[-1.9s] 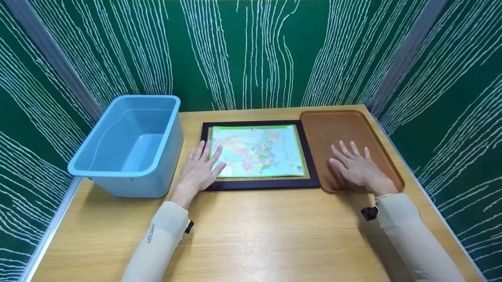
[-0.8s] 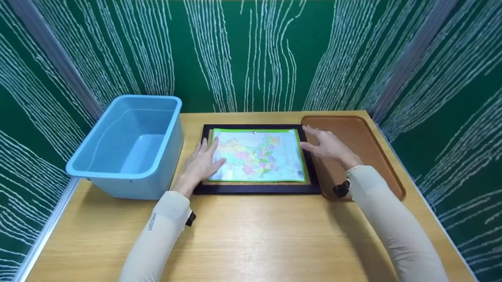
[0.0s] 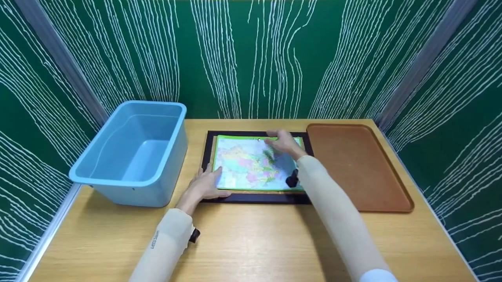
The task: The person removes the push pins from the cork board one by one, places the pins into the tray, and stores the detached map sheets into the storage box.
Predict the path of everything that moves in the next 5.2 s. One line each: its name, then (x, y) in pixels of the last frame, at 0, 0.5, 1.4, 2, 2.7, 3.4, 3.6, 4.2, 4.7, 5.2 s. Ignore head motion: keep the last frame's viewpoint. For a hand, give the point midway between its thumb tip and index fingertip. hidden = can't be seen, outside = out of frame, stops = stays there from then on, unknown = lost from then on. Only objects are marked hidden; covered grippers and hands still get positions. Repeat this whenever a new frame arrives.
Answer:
right hand: (276, 135) (267, 137) (267, 139) stops

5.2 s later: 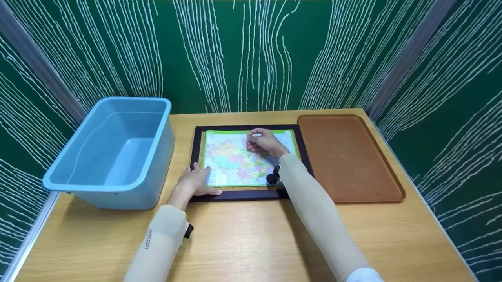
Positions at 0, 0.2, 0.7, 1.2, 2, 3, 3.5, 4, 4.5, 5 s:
small push pin: (250, 136) (252, 135) (264, 132) (295, 135) (324, 152) (323, 153) (322, 153) hidden hidden hidden
right hand: (257, 136) (258, 136) (274, 133) (304, 136) (334, 150) (334, 152) (334, 151) (335, 141) (312, 153) (308, 152)

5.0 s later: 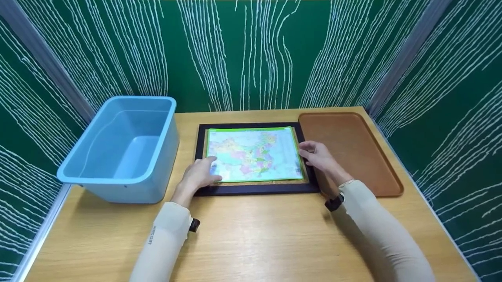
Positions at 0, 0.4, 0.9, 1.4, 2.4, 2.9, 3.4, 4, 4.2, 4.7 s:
green-bordered map sheet: (253, 154) (253, 154) (256, 156) (256, 157) (258, 155) (256, 151) (251, 146) (248, 139) (244, 138) (226, 138)
left hand: (229, 165) (229, 165) (231, 164) (222, 160) (225, 155) (220, 151) (215, 145) (208, 137) (203, 136) (184, 138)
right hand: (309, 148) (307, 148) (310, 147) (308, 156) (312, 155) (313, 153) (311, 146) (310, 143) (307, 144) (292, 141)

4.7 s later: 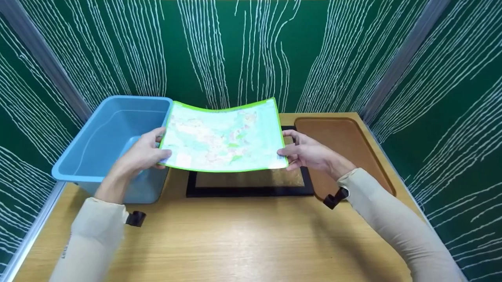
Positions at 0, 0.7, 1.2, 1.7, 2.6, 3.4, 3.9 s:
green-bordered map sheet: (223, 139) (189, 132) (179, 133) (176, 134) (168, 135) (158, 139) (152, 144)
left hand: (181, 138) (142, 135) (131, 144) unknown
right hand: (288, 143) (256, 137) (245, 136) (237, 136) (220, 135) (192, 139) (178, 142)

